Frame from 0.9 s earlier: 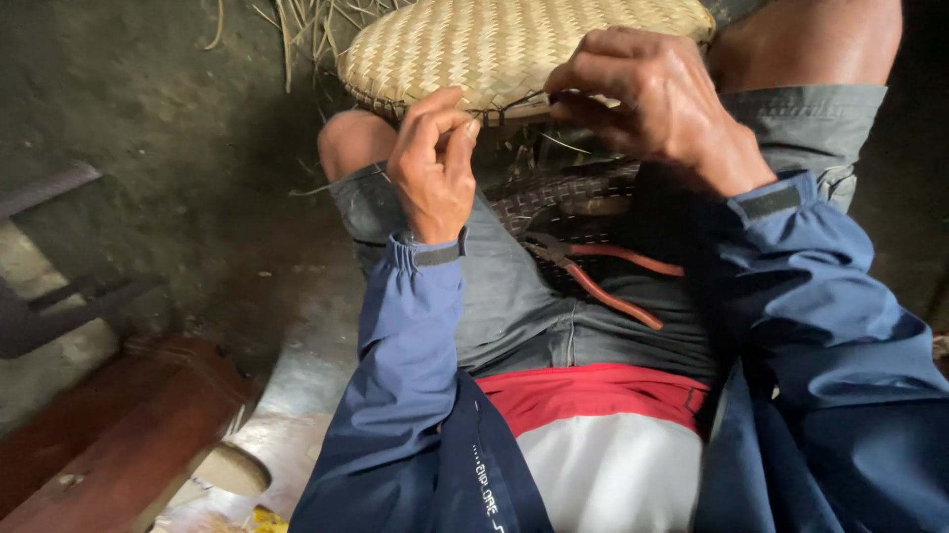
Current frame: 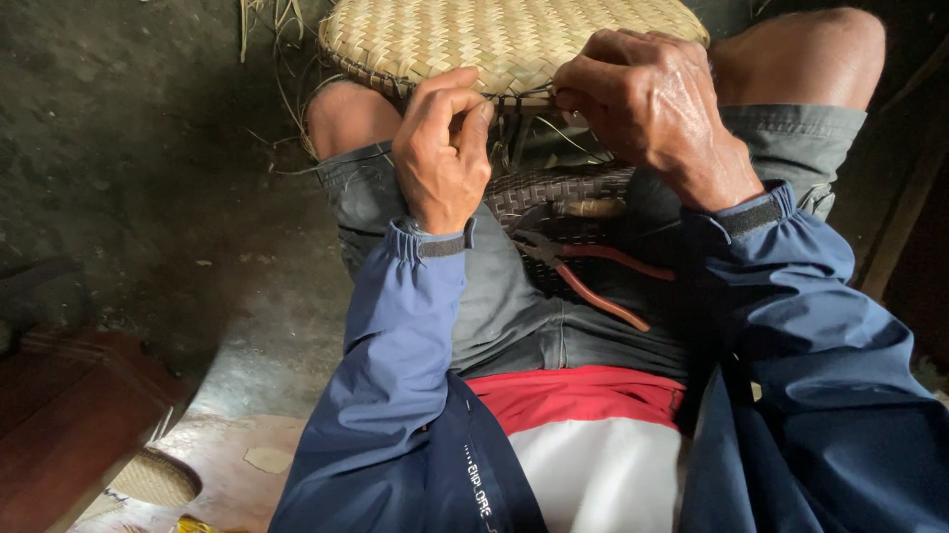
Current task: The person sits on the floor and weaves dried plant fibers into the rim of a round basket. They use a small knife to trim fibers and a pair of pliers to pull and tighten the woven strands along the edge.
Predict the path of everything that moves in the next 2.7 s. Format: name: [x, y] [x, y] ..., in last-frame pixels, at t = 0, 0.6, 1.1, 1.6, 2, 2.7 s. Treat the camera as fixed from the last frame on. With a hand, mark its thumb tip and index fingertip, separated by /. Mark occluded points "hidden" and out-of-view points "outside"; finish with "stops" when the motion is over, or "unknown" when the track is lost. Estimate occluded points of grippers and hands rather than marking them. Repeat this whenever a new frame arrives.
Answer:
purple-handled awl: [560, 92] [574, 88] [555, 69] [541, 80] [635, 32] [666, 162]
dark binding strand: [526, 93] [529, 92] [518, 95] [511, 101] [561, 80] [599, 75]
round woven basket: [512, 38] [515, 38] [510, 39] [507, 43] [520, 40] [555, 43]
left hand: [481, 102]/[478, 106] [482, 104]/[480, 111] [479, 101]/[480, 109] [475, 104]/[475, 108] [474, 103]/[476, 108] [495, 104]/[496, 97]
right hand: [561, 77]/[568, 90] [556, 103]/[563, 83] [535, 89]/[551, 70] [522, 91]/[539, 83] [619, 50]/[623, 19] [638, 181]/[619, 136]

